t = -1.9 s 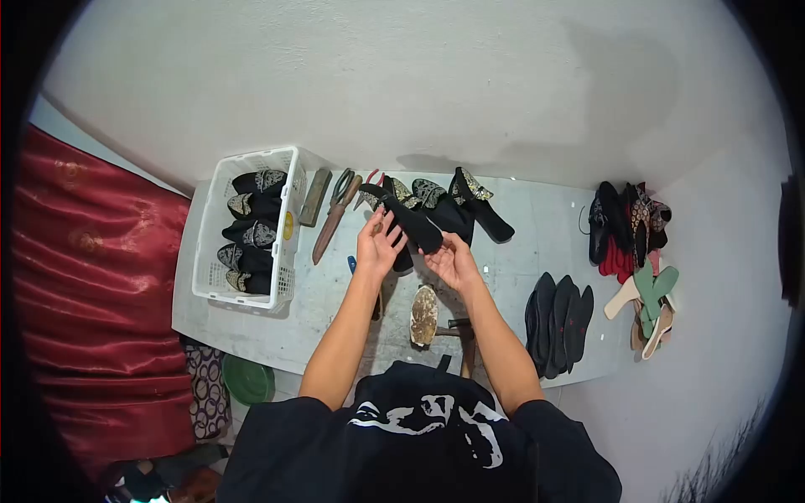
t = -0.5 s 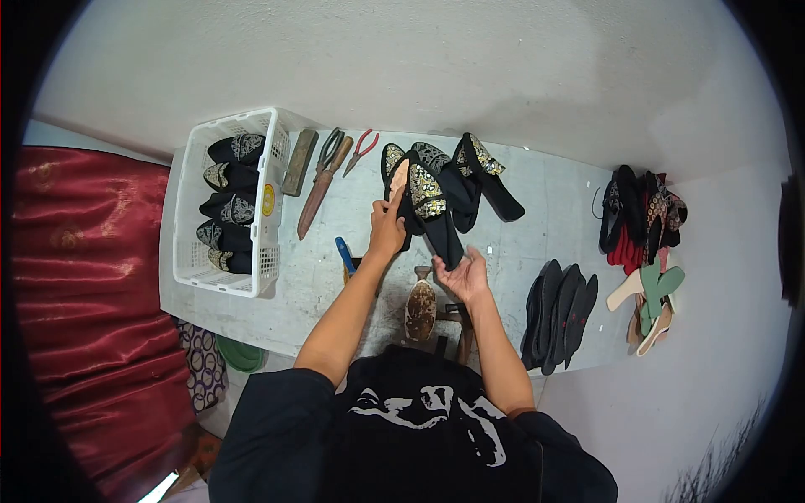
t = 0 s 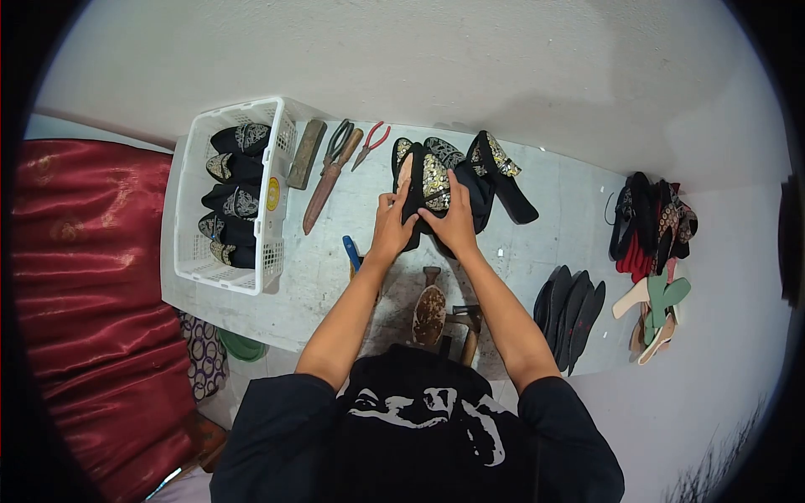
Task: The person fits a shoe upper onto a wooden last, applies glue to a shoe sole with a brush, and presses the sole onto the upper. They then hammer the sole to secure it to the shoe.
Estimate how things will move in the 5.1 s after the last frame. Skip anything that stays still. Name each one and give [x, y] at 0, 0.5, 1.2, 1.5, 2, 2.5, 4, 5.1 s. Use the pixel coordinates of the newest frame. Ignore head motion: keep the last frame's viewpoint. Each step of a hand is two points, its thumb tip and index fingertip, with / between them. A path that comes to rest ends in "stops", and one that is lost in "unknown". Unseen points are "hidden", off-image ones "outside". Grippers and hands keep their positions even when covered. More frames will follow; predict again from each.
black shoe with gold sequined toe on a wooden last: [436, 199] [443, 195] [462, 218] [460, 227] [445, 265] [443, 282] [428, 318] [429, 319]
left hand: [414, 218]/[408, 179] [401, 211]/[393, 174] [452, 239]/[435, 207] [442, 239]/[440, 212] [433, 265]/[439, 248] [437, 280]/[439, 264] [413, 322]/[415, 326] [514, 379]/[519, 374]
right hand: [419, 211]/[452, 171] [442, 183]/[445, 175] [463, 241]/[490, 195] [455, 265]/[484, 214] [440, 302]/[461, 269] [443, 311]/[474, 275] [434, 342]/[442, 329] [525, 384]/[526, 376]

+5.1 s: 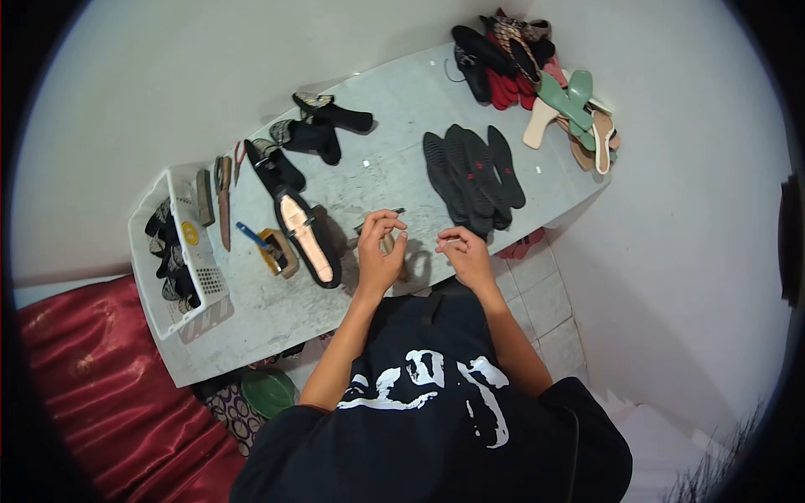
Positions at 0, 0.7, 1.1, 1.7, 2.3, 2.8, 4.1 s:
black rubber sole: [475, 172] [486, 175] [503, 174] [371, 271] [233, 320] [286, 303] [288, 306]
blue-handled glue brush: [255, 239] [255, 239] [255, 239] [255, 239] [255, 239] [255, 239] [262, 287]
left hand: [403, 235]/[402, 226] [481, 186]/[483, 178] [476, 186]/[494, 160] [355, 277]/[352, 242] [229, 325]/[231, 319] [262, 307]/[270, 307] [272, 322]/[270, 311]
right hand: [440, 243]/[439, 236] [500, 207]/[508, 201] [533, 201]/[518, 187] [378, 281]/[363, 253] [270, 318]/[263, 301] [313, 290]/[305, 283] [263, 287]/[261, 278]

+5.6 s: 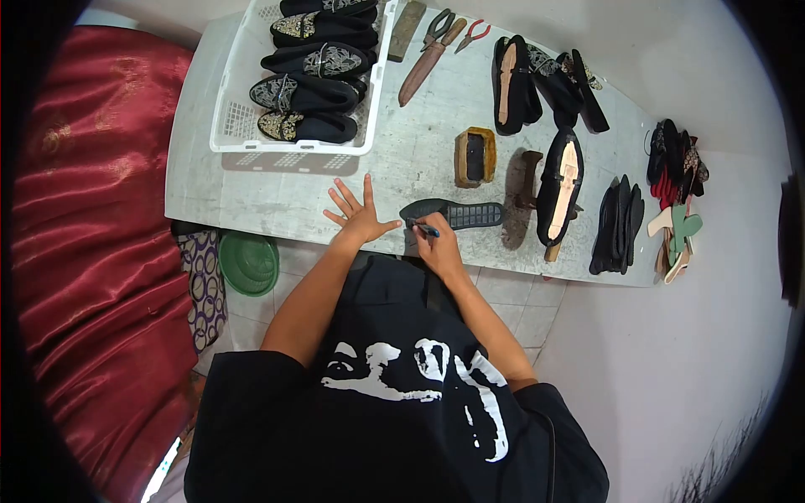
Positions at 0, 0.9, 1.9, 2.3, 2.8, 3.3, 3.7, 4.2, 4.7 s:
blue-handled glue brush: [426, 229] [452, 203] [438, 212] [436, 210] [430, 218] [417, 204] [428, 204] [425, 202] [419, 202]
right hand: [419, 228]/[422, 223] [439, 208]/[443, 204] [425, 220]/[428, 215] [426, 217]/[429, 210] [421, 225]/[423, 217] [409, 213]/[412, 206] [420, 219]/[425, 213] [419, 216]/[421, 210] [413, 217]/[414, 209]

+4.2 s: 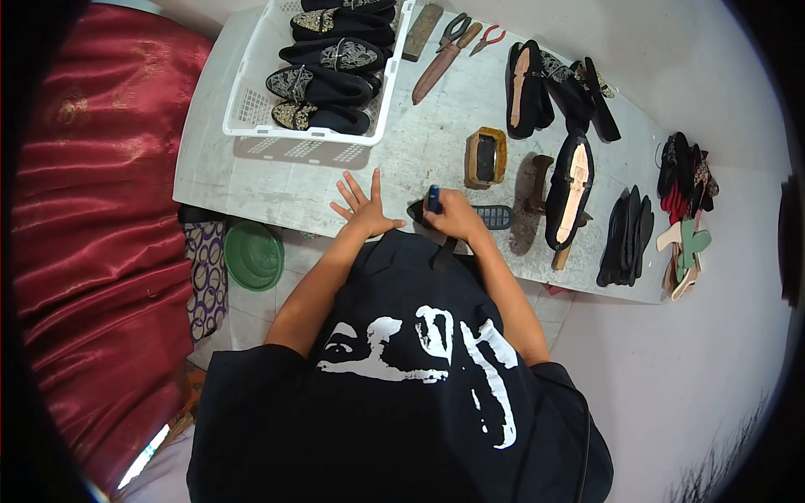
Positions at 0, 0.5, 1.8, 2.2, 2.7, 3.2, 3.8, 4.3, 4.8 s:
blue-handled glue brush: [433, 199] [427, 197] [416, 203] [426, 198] [447, 197] [454, 196] [462, 204] [428, 218] [468, 226]
right hand: [426, 213]/[428, 207] [420, 212]/[421, 205] [415, 210]/[412, 201] [419, 206]/[418, 200] [434, 202]/[439, 198] [442, 200]/[447, 197] [452, 207]/[457, 202] [436, 223]/[433, 213] [457, 228]/[462, 224]

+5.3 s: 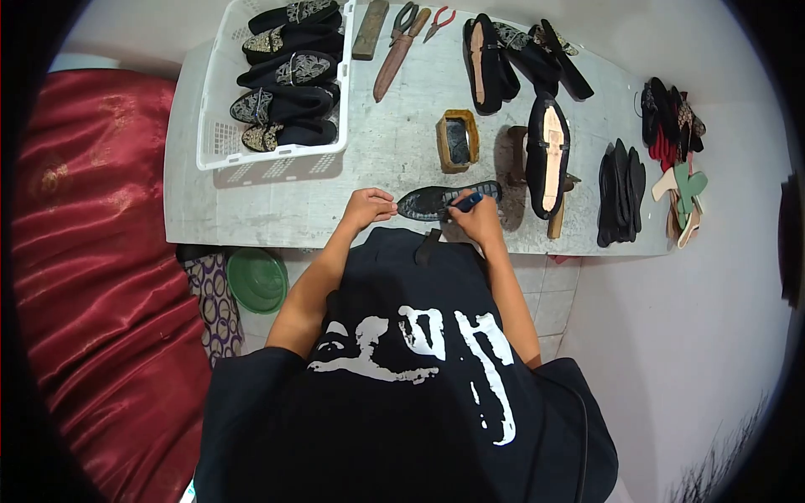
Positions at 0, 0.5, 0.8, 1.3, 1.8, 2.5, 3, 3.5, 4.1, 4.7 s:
black rubber sole: [448, 201] [448, 200] [447, 199] [446, 200] [445, 199] [445, 198] [445, 198] [417, 195] stops
blue-handled glue brush: [465, 204] [472, 197] [460, 201] [457, 213] [470, 198] [474, 193] [457, 203] [486, 154] [474, 143] [482, 141]
left hand: [394, 206]/[391, 199] [394, 205]/[392, 199] [394, 205]/[392, 199] [394, 204]/[392, 199] [394, 203]/[391, 198] [394, 203]/[392, 198] [395, 204]/[392, 198] [362, 201]/[356, 195] stops
right hand: [449, 209]/[455, 205] [460, 199]/[465, 194] [450, 201]/[456, 198] [450, 212]/[457, 207] [454, 203]/[461, 203] [455, 194]/[462, 196] [449, 196]/[452, 190] [472, 147]/[476, 147] [463, 140]/[468, 138] [467, 138]/[473, 135]

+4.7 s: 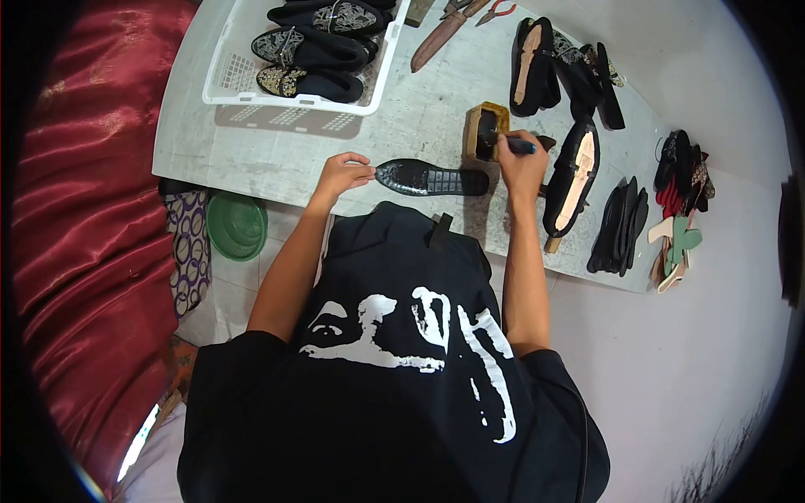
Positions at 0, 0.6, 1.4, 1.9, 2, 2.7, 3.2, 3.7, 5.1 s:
black rubber sole: [431, 180] [431, 177] [430, 178] [431, 178] [432, 178] [433, 179] [432, 184] [426, 184] [411, 176]
blue-handled glue brush: [516, 145] [452, 204] [473, 192] [468, 185] [487, 188] [500, 199] [507, 197] [444, 182] [437, 177]
left hand: [372, 168]/[368, 163] [372, 167]/[369, 162] [371, 167]/[368, 162] [373, 167]/[369, 162] [372, 167]/[369, 162] [373, 168]/[367, 162] [372, 184]/[365, 180] [367, 179]/[363, 177] [377, 189]/[383, 148]
right hand: [502, 137]/[508, 136] [450, 206]/[445, 196] [467, 198]/[467, 188] [450, 187]/[456, 186] [472, 187]/[476, 188] [489, 192]/[494, 193] [494, 189]/[499, 191] [441, 182]/[439, 175] [441, 181]/[436, 170]

